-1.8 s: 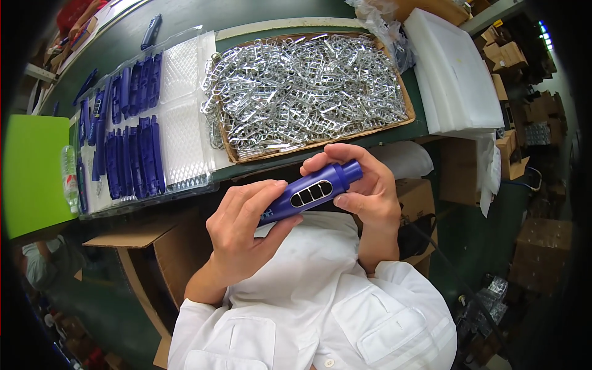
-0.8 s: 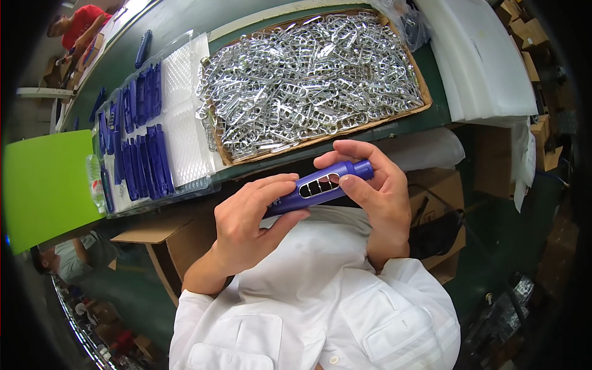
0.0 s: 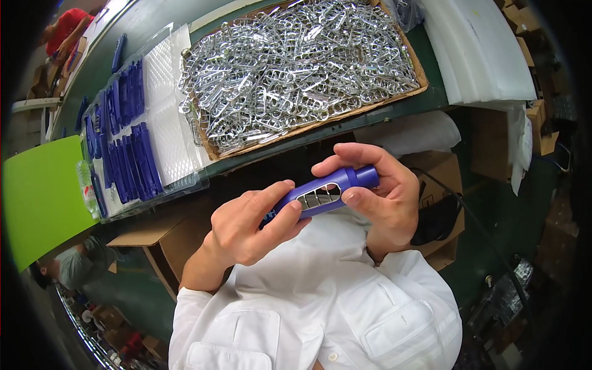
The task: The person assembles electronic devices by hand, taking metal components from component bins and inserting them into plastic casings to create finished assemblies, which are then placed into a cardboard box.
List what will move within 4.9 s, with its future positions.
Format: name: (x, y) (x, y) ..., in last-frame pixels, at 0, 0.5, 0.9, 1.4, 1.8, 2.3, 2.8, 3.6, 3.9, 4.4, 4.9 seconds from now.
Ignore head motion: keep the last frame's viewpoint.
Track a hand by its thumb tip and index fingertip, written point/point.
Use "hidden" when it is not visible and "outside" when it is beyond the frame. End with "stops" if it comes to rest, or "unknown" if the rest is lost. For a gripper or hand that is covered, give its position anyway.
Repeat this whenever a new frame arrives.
blue plastic casing with chrome trim: (316, 196) (299, 193) (168, 38) outside (113, 67) stops
blue plastic casing: hidden hidden hidden hidden hidden hidden hidden (202, 288) (162, 305) (257, 225) (280, 217)
chrome button frame: hidden hidden hidden hidden hidden (380, 20) (369, 15) (403, 34) (391, 39) (399, 151) (286, 230)
left hand: (303, 212)/(295, 198) (296, 214)/(273, 198) (168, 70)/(157, 42) outside (113, 139)/(114, 124) (214, 294)/(215, 292) (226, 286)/(221, 283) (209, 296)/(201, 293) (164, 314)/(159, 297) (228, 226)/(262, 196) (275, 240)/(290, 203)
right hand: (344, 195)/(337, 147) (332, 192)/(329, 141) (359, 147)/(357, 116) (373, 132)/(376, 115) (330, 49)/(330, 39) (369, 17)/(369, 12) (384, 11)/outside (415, 37)/(413, 24) (406, 43)/(403, 30) (418, 151)/(416, 129) (297, 215)/(298, 210)

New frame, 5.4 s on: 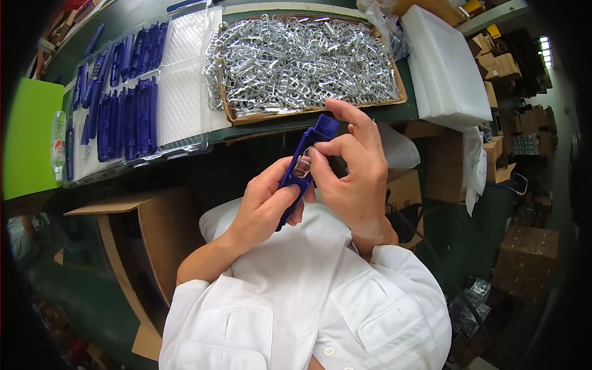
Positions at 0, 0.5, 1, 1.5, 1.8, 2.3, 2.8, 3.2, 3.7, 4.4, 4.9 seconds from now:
blue plastic casing: (301, 170) (305, 162) (304, 156) (305, 160) (300, 168) (303, 163) (303, 147) outside outside outside outside
chrome button frame: (303, 164) (304, 164) (302, 153) (303, 158) (304, 162) (311, 157) (316, 131) outside hidden hidden hidden
left hand: (293, 188)/(311, 164) (298, 179)/(308, 160) (296, 161)/(304, 172) (295, 179)/(302, 150) (293, 187)/(281, 144) (292, 184)/(286, 150) (275, 165)/(274, 131) outside outside (85, 221)/(88, 211) (165, 293)/(160, 288)
right hand: (318, 151)/(325, 150) (320, 147)/(329, 121) (309, 148)/(311, 131) (321, 153)/(319, 123) (338, 176)/(335, 119) (342, 162)/(337, 120) (345, 143)/(341, 114) (359, 136)/(363, 110) (383, 134)/(388, 117) (333, 26)/(328, 24) (356, 34)/(348, 29)

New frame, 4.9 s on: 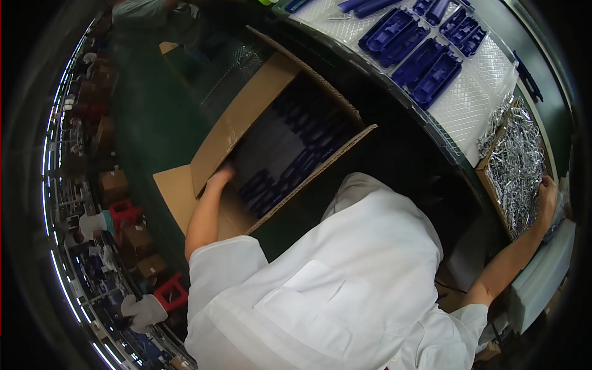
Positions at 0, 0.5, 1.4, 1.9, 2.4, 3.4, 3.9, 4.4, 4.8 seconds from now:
blue plastic casing: hidden hidden (253, 152) (234, 136) (320, 172) (500, 233) (494, 239) (484, 232) (483, 233)
chrome button frame: hidden hidden hidden hidden hidden (499, 257) (498, 247) (502, 256) (496, 243)
left hand: (233, 167)/(233, 160) (230, 158)/(225, 148) (255, 153)/(242, 137) (241, 142)/(233, 137) (315, 183)/(325, 149) (503, 229)/(498, 210) (496, 226)/(492, 218) (471, 229)/(476, 229) (472, 230)/(477, 232)
right hand: (542, 182)/(542, 171) (540, 183)/(542, 174) (548, 182)/(550, 176) (548, 191)/(552, 191) (540, 220)/(541, 215) (497, 263)/(506, 257) (499, 254)/(505, 251) (500, 262)/(513, 257) (500, 249)/(507, 248)

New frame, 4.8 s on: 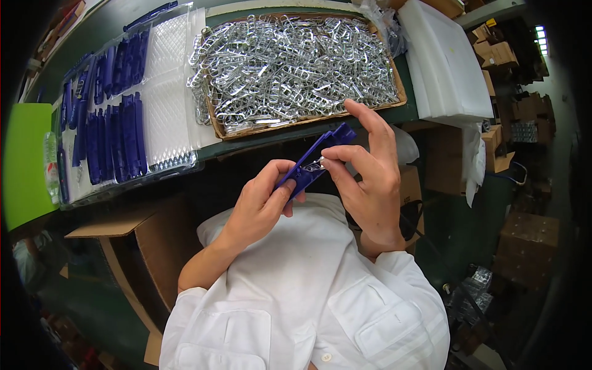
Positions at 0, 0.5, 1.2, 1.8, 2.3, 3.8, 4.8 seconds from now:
blue plastic casing: (308, 165) (302, 171) (305, 164) (299, 149) (300, 176) (327, 245) (304, 178)
chrome button frame: (314, 166) (304, 170) (301, 173) (302, 172) (303, 171) (335, 246) (319, 177)
left hand: (290, 181)/(300, 173) (285, 188)/(295, 181) (296, 179)/(303, 170) (290, 158)/(292, 164) (287, 187)/(299, 180) (277, 234)/(296, 231) (297, 211)/(291, 168)
right hand: (331, 159)/(334, 151) (320, 157)/(322, 153) (308, 162)/(316, 140) (301, 145)/(312, 135) (311, 156)/(311, 136) (350, 225)/(375, 232) (344, 173)/(350, 112)

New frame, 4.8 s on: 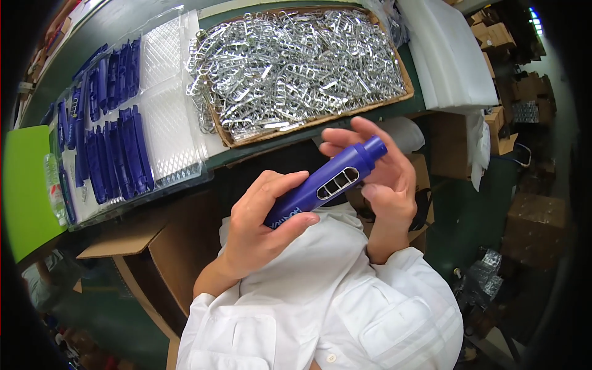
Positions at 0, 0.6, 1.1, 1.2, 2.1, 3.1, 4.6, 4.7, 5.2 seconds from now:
blue plastic casing: (322, 185) (277, 136) (295, 153) (306, 155) (324, 156) (300, 146) (311, 161) (313, 156) (313, 169)
chrome button frame: (338, 182) (285, 130) (298, 157) (303, 172) hidden hidden (310, 158) (315, 160) (307, 167)
left hand: (317, 217)/(307, 175) (280, 181)/(272, 136) (295, 173)/(297, 136) (303, 183)/(301, 140) (323, 166)/(329, 164) (300, 157)/(309, 157) (304, 164)/(302, 154) (304, 166)/(298, 156) (304, 167)/(304, 160)
right hand: (363, 177)/(365, 113) (298, 90)/(281, 75) (307, 138)/(292, 92) (308, 154)/(300, 99) (317, 149)/(326, 118) (291, 145)/(294, 116) (318, 182)/(305, 154) (317, 180)/(310, 157) (321, 187)/(322, 174)

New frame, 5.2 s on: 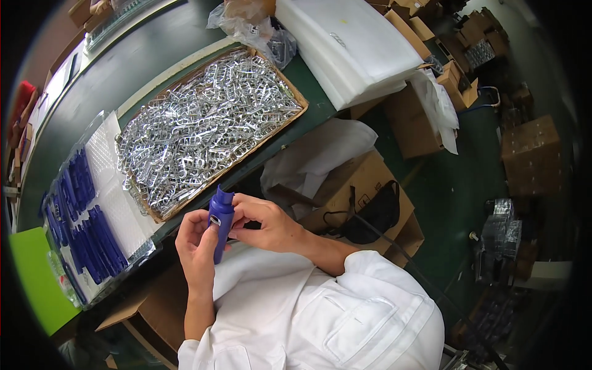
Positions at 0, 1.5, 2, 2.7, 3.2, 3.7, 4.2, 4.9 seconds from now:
blue plastic casing: (220, 222) (221, 218) (219, 220) (215, 218) (217, 221) (231, 220) (201, 242) (191, 239)
chrome button frame: (215, 222) (221, 218) (220, 227) hidden hidden (231, 190) hidden hidden
left hand: (212, 223)/(212, 216) (219, 217)/(228, 212) (218, 227)/(230, 218) (213, 225)/(228, 222) (215, 220)/(225, 211) (225, 229)/(228, 216) (181, 228)/(211, 213) (167, 232)/(187, 212)
right hand: (234, 234)/(227, 224) (226, 198)/(207, 178) (223, 214)/(206, 188) (217, 220)/(203, 189) (220, 208)/(205, 190) (236, 191)/(223, 182) (352, 45)/(355, 28) (229, 118)/(229, 113)

